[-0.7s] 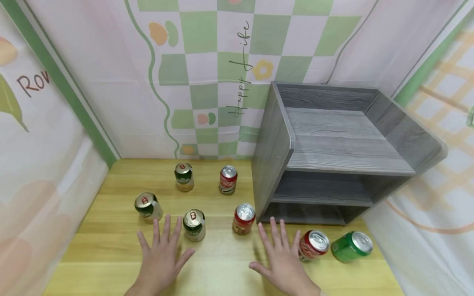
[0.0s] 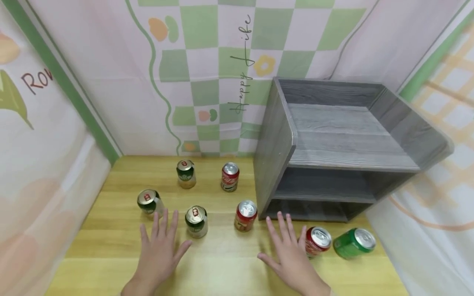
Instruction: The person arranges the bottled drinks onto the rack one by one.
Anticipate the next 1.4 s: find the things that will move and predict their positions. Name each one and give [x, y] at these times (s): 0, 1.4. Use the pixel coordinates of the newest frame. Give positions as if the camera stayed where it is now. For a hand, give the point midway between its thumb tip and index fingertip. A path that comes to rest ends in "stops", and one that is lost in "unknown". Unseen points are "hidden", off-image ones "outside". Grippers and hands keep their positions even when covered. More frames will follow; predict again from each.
left hand: [193, 225] [138, 196]
right hand: [271, 234] [418, 178]

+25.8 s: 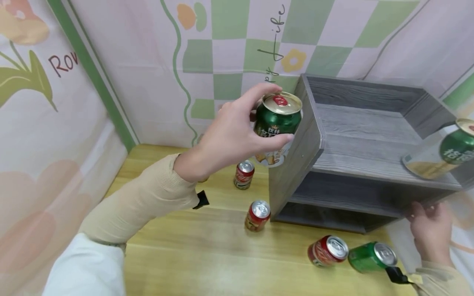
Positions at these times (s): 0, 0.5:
green and white beer can with gold lid: [276, 129] [308, 116]
left hand: [296, 115] [328, 103]

